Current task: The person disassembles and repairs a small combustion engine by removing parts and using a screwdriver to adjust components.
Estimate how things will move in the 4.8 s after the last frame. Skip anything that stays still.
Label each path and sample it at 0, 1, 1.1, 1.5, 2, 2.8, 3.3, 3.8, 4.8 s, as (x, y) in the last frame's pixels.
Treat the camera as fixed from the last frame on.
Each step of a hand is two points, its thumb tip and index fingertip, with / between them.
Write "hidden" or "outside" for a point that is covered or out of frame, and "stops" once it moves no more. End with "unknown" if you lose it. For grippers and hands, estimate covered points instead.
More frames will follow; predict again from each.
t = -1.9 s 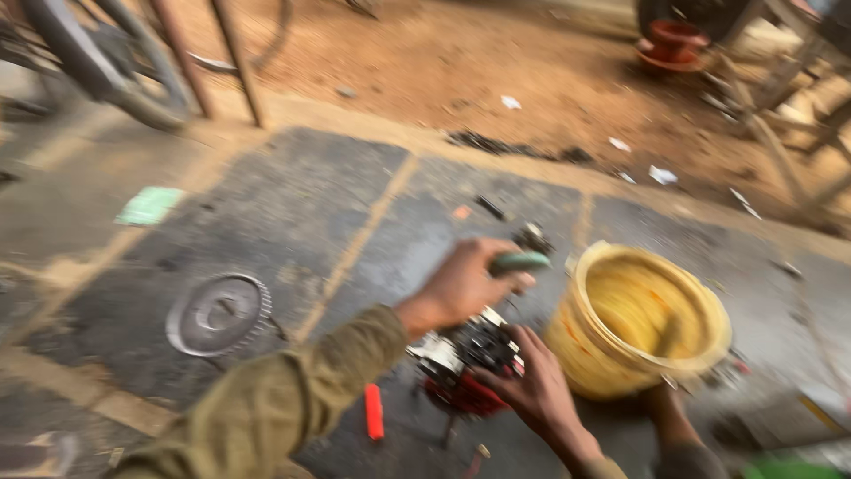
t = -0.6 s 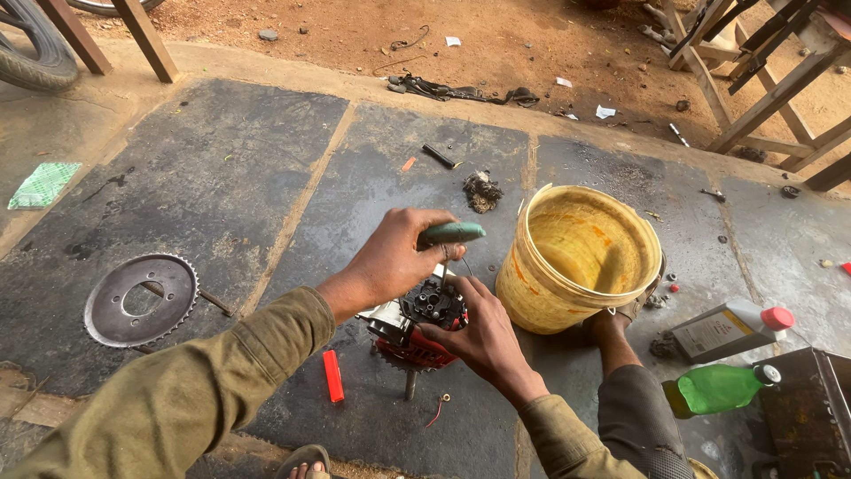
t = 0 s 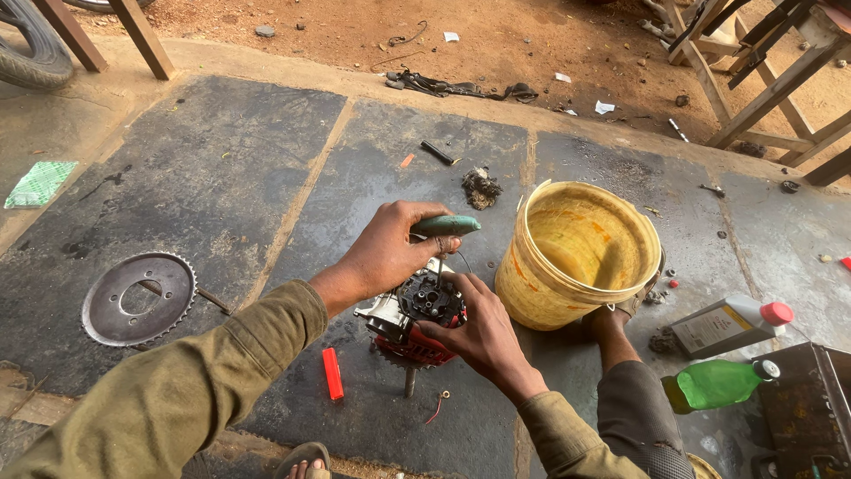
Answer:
green T-handle screwdriver: (444, 232) (447, 247) (451, 252) (458, 250) (452, 242) (457, 245) (436, 246) (457, 244) (456, 248)
left hand: (458, 244)/(462, 230) (454, 266)/(458, 259) (450, 271)/(461, 267) (445, 264)/(457, 263) (465, 268)/(451, 261) (455, 270)/(447, 264) (427, 267)/(441, 271) (454, 276)/(441, 274) (454, 278)/(434, 274)

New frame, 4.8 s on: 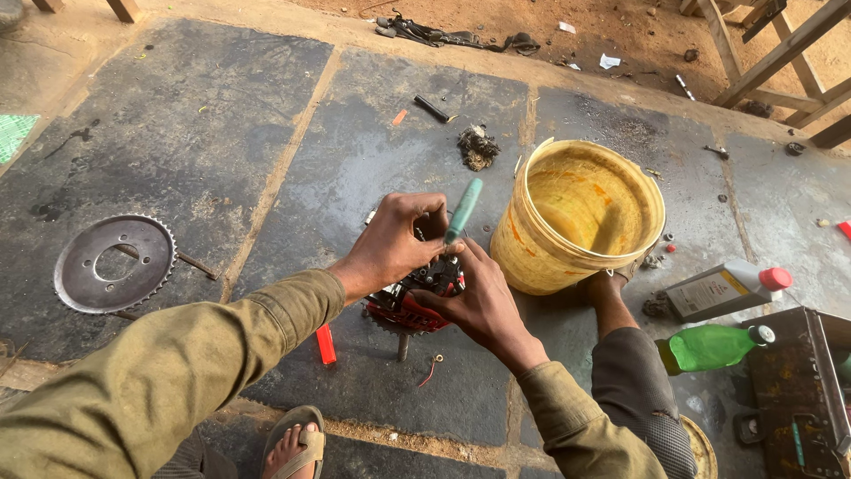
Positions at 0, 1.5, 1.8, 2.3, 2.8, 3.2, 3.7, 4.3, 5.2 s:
left hand: (460, 245)/(439, 240) (430, 231)/(443, 238) (444, 238)/(440, 239) (446, 245)/(455, 237) (445, 240)/(441, 241) (459, 245)/(451, 237) (436, 238)/(447, 241) (450, 245)/(458, 233) (449, 243)/(451, 228)

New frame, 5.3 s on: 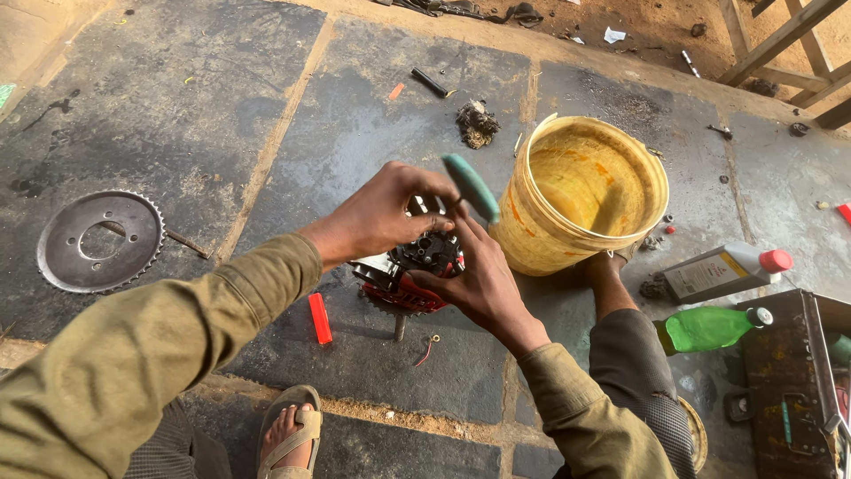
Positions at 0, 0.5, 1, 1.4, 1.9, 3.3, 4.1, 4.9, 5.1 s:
green T-handle screwdriver: (469, 190) (458, 189) (452, 188) (464, 195) (446, 174) (453, 168) (455, 158) (446, 152) (440, 149)
left hand: (452, 227)/(464, 216) (448, 218)/(452, 217) (460, 227)/(450, 217) (447, 250)/(501, 172) (469, 197)/(442, 162) (457, 137)/(462, 160) (464, 175)/(453, 146) (459, 154)/(428, 140) (455, 151)/(462, 134)

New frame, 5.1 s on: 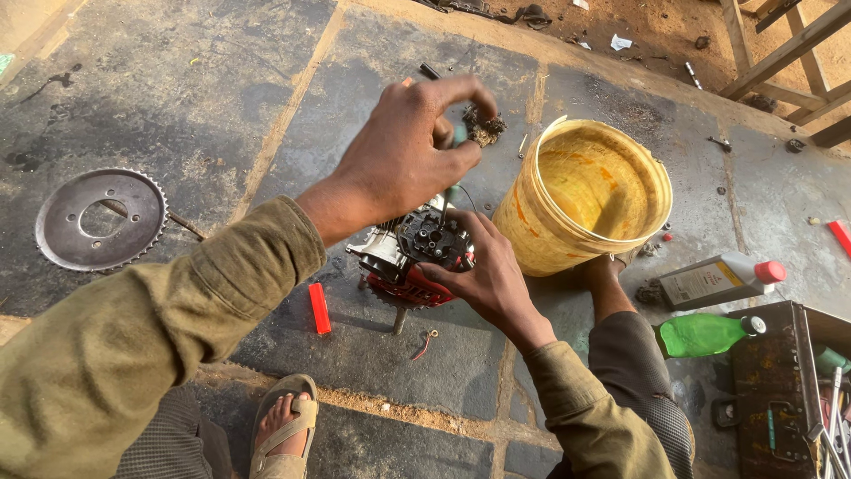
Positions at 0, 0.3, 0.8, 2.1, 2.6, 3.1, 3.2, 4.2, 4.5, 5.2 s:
green T-handle screwdriver: (455, 144) (473, 151) (479, 166) (448, 173) (454, 165) (473, 179) (466, 177) (446, 177) (445, 169) (461, 192)
left hand: (470, 146)/(478, 129) (481, 163)/(481, 142) (469, 160)/(485, 139) (429, 201)/(452, 178) (470, 210)/(468, 185) (455, 206)/(459, 202) (458, 206)/(458, 198) (448, 221)/(449, 205) (447, 214)/(455, 194) (438, 215)/(454, 213)

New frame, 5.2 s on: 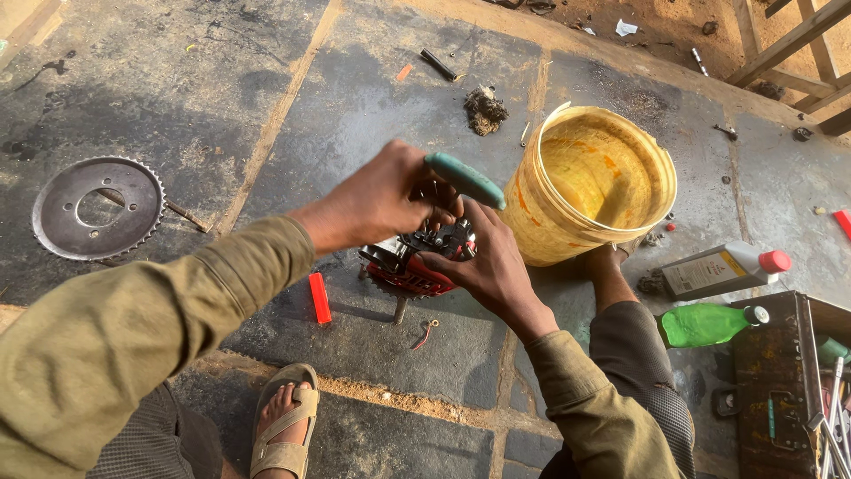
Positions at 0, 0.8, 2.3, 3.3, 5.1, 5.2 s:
green T-handle screwdriver: (463, 182) (467, 175) (463, 105) (419, 149) hidden (407, 138)
black plastic air filter housing: (440, 238) (442, 236) (435, 224) (433, 218) hidden hidden
left hand: (440, 206)/(456, 203) (448, 220)/(454, 219) (429, 160)/(439, 156) (391, 176)/(396, 175) unknown
right hand: (419, 259)/(451, 202) (421, 257)/(447, 194) (422, 259)/(447, 203) (430, 259)/(451, 191) (502, 348)/(538, 273) (493, 351)/(530, 275)

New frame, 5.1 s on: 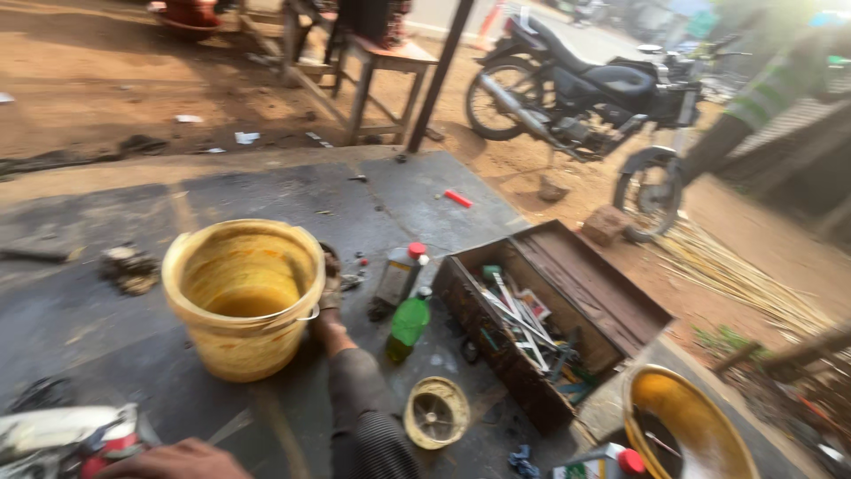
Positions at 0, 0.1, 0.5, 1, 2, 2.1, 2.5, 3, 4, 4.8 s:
green T-handle screwdriver: hidden outside outside outside outside outside outside outside (22, 403) (26, 378)
small metal carburetor: hidden outside outside outside outside outside outside outside (61, 467) outside
right hand: outside/(161, 464) outside/(154, 473) outside/(186, 478) outside outside outside outside outside outside/(12, 452) outside/(370, 476)

